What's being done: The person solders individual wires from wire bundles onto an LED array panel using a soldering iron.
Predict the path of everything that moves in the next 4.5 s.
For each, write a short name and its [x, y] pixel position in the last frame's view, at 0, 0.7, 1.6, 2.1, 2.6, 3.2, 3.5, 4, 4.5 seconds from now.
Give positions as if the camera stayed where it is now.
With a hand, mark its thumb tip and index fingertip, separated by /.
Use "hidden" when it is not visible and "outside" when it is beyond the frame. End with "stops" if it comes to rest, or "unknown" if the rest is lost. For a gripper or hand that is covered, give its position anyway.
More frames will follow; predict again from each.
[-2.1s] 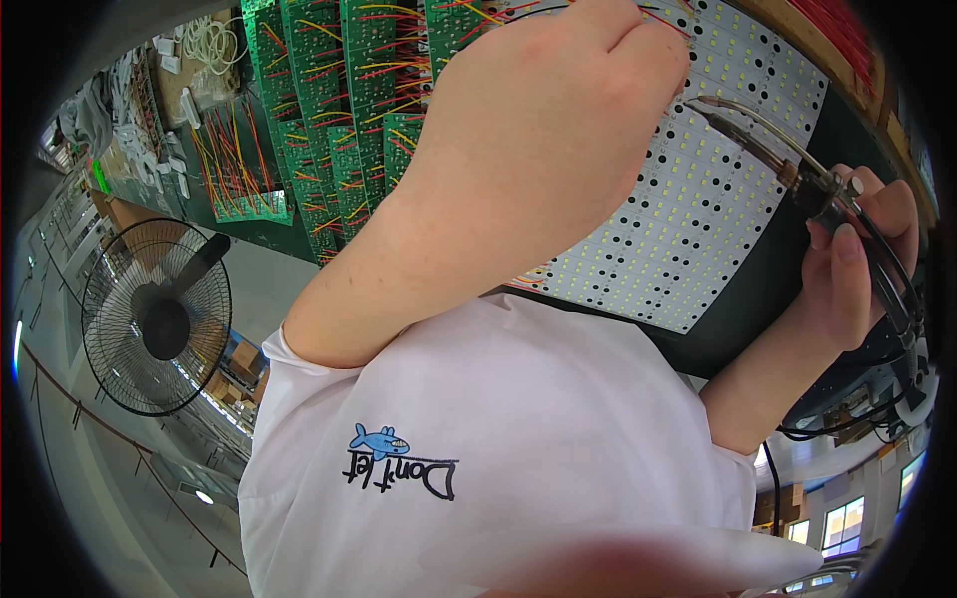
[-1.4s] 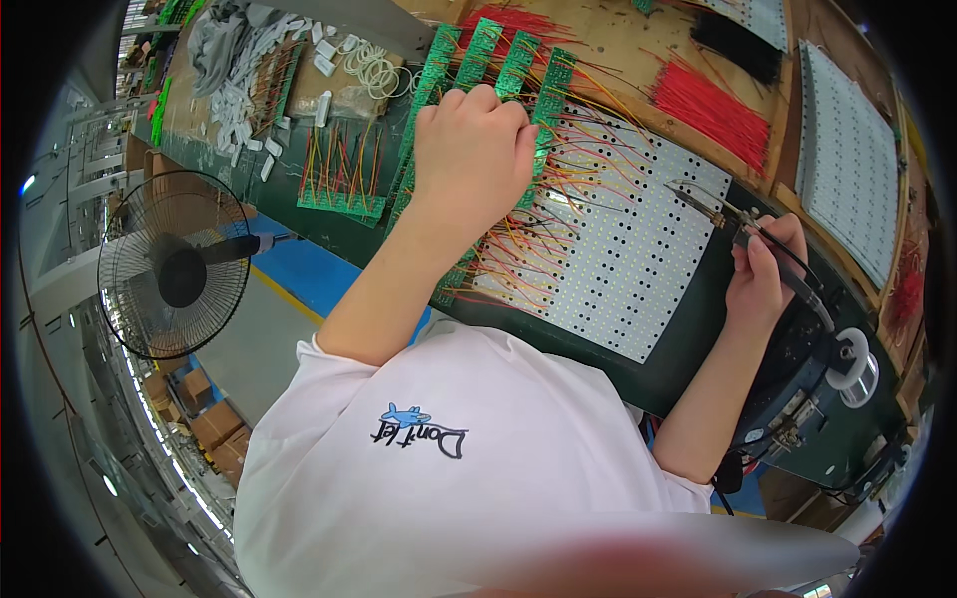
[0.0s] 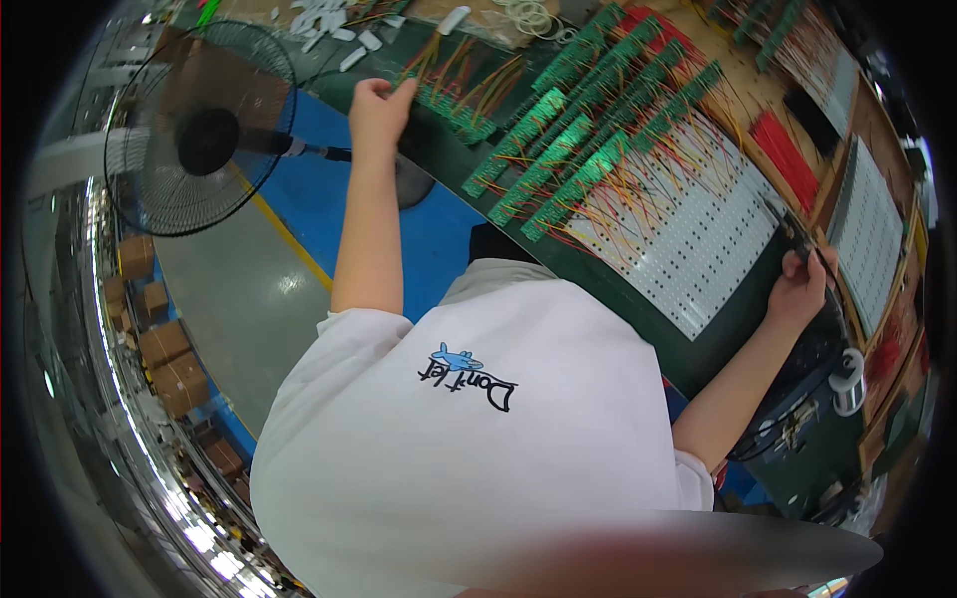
soldering iron with solder feeder: [797, 239] [798, 241] [804, 245] [804, 247] [805, 247] [804, 247] [805, 249] [807, 275] [780, 280]
green circuit board strip with wires: [446, 109] [576, 169] [613, 192] [627, 184] [632, 179] [632, 177] [632, 180] [614, 200] [614, 200]
left hand: [409, 82]/[385, 89] [579, 107]/[588, 81] [669, 152]/[682, 145] [670, 152]/[674, 144] [670, 153]/[678, 147] [668, 138]/[675, 133] [678, 142]/[690, 142] [698, 186]/[711, 188] [695, 179]/[710, 179]
right hand: [810, 253]/[812, 260] [810, 252]/[808, 259] [811, 250]/[810, 255] [812, 250]/[809, 258] [813, 252]/[809, 257] [814, 252]/[809, 257] [816, 253]/[812, 258] [817, 280]/[815, 282] [797, 289]/[799, 296]

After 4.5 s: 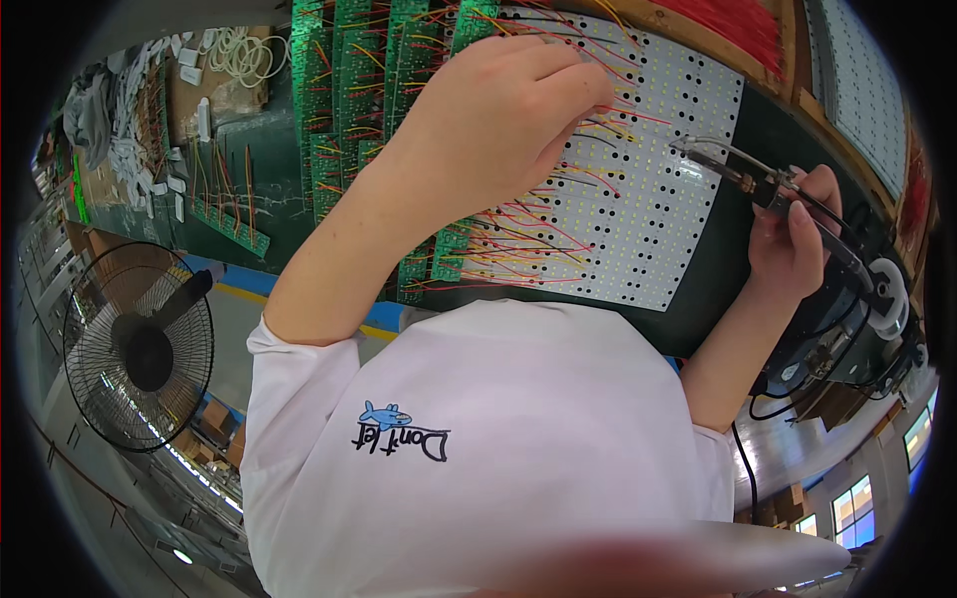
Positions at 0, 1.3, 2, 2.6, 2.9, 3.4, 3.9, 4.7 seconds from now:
soldering iron with solder feeder: [769, 193] [738, 186] [760, 191] [751, 197] [747, 196] [732, 191] [735, 192] [759, 194]
right hand: [799, 208]/[802, 207] [762, 202]/[773, 205] [790, 209]/[793, 207] [779, 216]/[788, 215] [775, 216]/[785, 214] [749, 214]/[773, 213] [754, 214]/[776, 211] [788, 212]/[793, 210]

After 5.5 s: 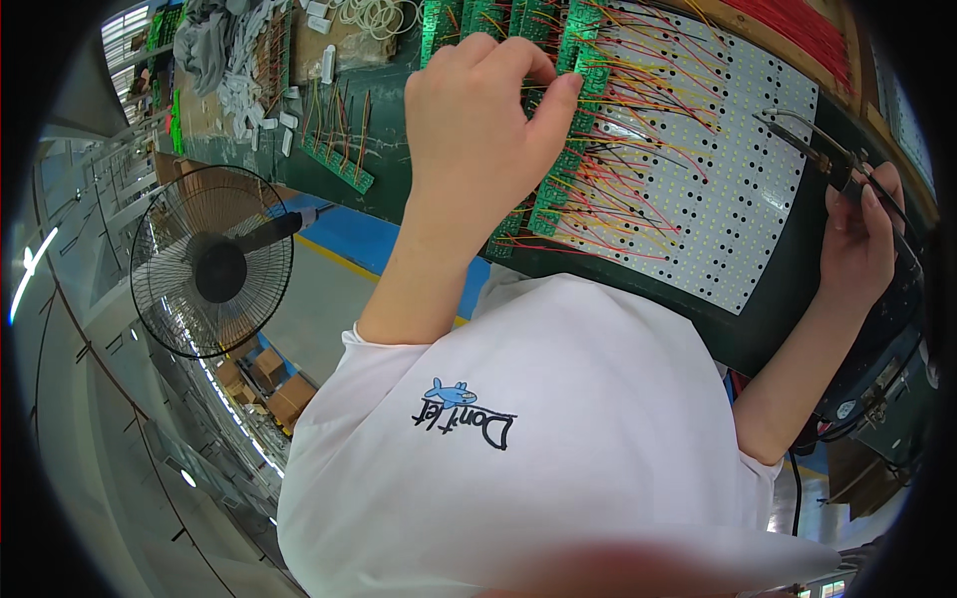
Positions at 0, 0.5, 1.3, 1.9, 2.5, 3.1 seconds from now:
green circuit board strip with wires: [565, 167] [565, 167] [565, 167] [565, 167] [533, 210] [531, 193]
left hand: [567, 85]/[539, 80] [575, 79]/[549, 81] [588, 96]/[580, 69] [572, 52]/[574, 32] [573, 113]/[580, 99] [561, 102]/[580, 102]
right hand: [866, 194]/[860, 184] [876, 187]/[868, 179] [875, 186]/[868, 173] [878, 184]/[870, 164] stops

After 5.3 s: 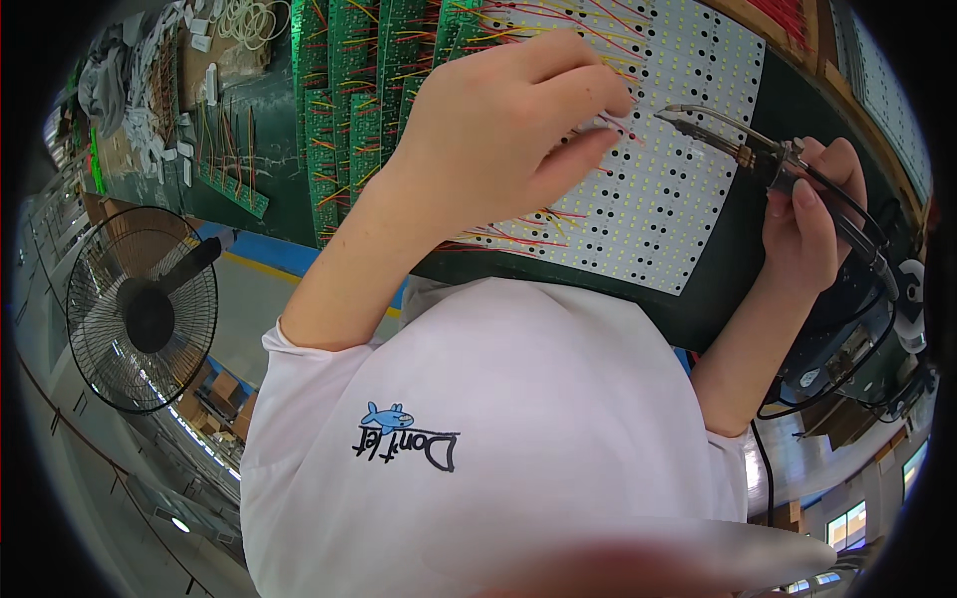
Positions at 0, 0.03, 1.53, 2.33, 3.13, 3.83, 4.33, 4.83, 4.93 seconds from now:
soldering iron with solder feeder: [773, 167] [773, 168] [751, 166] [788, 153] [788, 134] [793, 140] [794, 157] [769, 192] [765, 186]
green circuit board strip with wires: hidden hidden hidden [429, 193] [429, 193] [428, 228] hidden hidden hidden
left hand: [595, 123]/[603, 111] [600, 131]/[605, 119] [609, 116]/[607, 106] [431, 97]/[414, 89] [459, 138]/[449, 112] [455, 125]/[464, 126] [567, 139]/[587, 135] [592, 115]/[601, 112] [590, 115]/[603, 111]
right hand: [803, 190]/[808, 188] [804, 191]/[809, 189] [773, 184]/[786, 185] [819, 174]/[823, 168] [820, 155]/[805, 136] [822, 160]/[811, 145] [829, 170]/[828, 165] [789, 198]/[799, 203] [786, 198]/[797, 202]

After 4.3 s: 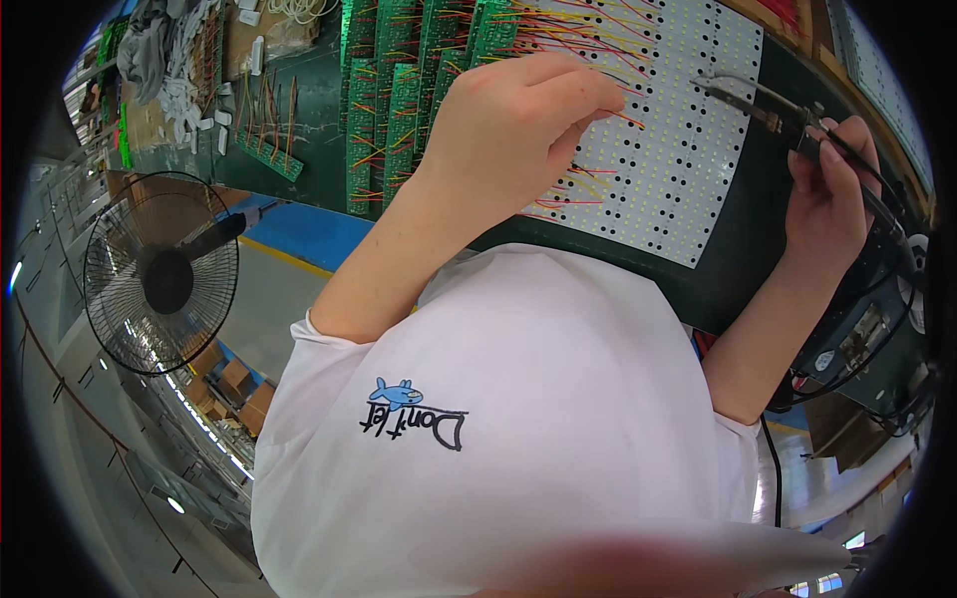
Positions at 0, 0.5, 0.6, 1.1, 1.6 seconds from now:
soldering iron with solder feeder: [797, 135] [775, 164] [771, 159] [763, 157] [760, 155]
left hand: [590, 110]/[607, 105] [612, 93]/[621, 89] stops
right hand: [829, 144]/[829, 141] [793, 167]/[804, 175] [790, 167]/[802, 175] [784, 170]/[795, 176] [781, 170]/[792, 173]

